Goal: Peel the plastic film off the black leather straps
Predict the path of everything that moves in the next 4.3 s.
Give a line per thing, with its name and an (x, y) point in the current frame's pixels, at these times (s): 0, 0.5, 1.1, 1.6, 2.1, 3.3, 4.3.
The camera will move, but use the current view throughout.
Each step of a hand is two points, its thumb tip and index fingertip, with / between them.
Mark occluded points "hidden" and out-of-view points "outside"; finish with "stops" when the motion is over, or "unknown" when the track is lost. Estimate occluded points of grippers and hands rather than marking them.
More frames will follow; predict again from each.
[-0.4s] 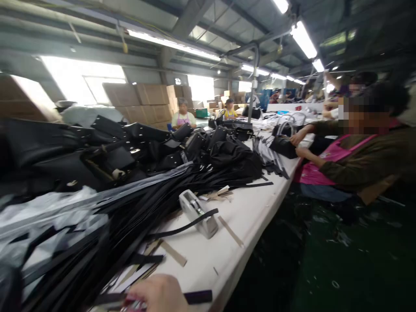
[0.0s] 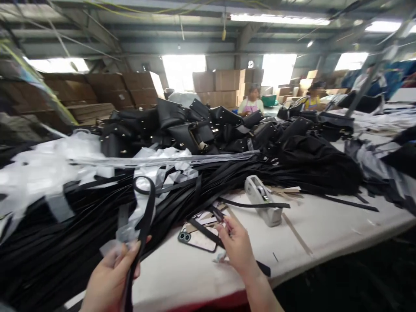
black leather strap: (147, 217) (133, 236) (137, 240) (145, 241) (152, 242) (122, 256) (112, 267)
translucent plastic film sleeve: (120, 243) (102, 269) (107, 268) (117, 262) (125, 257) (85, 286) (80, 290)
small thread snips: (219, 218) (165, 249) (154, 256) (164, 250) (173, 245) (152, 263) (153, 251)
left hand: (143, 243)/(125, 265) (127, 263)/(122, 280) (122, 274)/(106, 302) unknown
right hand: (218, 225)/(217, 228) (160, 258)/(163, 258) (147, 265)/(150, 262) unknown

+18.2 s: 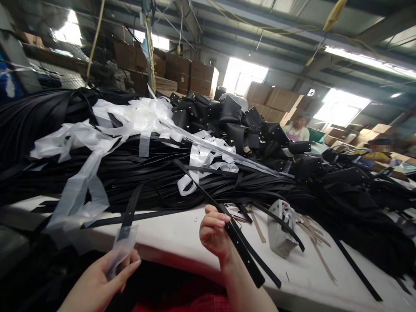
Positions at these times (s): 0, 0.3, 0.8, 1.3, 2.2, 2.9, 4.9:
black leather strap: (211, 201) (205, 213) (206, 239) (202, 238) (200, 247) (201, 155) (227, 201)
translucent plastic film sleeve: hidden (158, 232) (193, 221) (193, 217) (191, 222) (160, 227) hidden
right hand: (211, 207)/(220, 222) (210, 225)/(213, 243) (205, 247)/(205, 267) (215, 238)/(191, 270) (202, 264)/(197, 278) (272, 175)/(257, 175) (186, 236)/(181, 233)

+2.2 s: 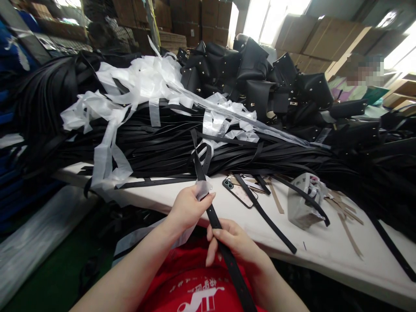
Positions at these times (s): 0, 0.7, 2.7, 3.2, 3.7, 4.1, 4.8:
black leather strap: (211, 213) (211, 116) (242, 171) (195, 187) (204, 201) (227, 190) (208, 197)
translucent plastic film sleeve: (202, 190) (171, 192) hidden hidden hidden (151, 243) (152, 250)
left hand: (215, 194)/(210, 201) (181, 196)/(189, 195) unknown
right hand: (213, 229)/(209, 239) (305, 141)/(284, 141) (196, 203)/(191, 199) (207, 200)/(207, 200) (204, 183)/(186, 196) (250, 169)/(221, 175) (216, 183)/(188, 190)

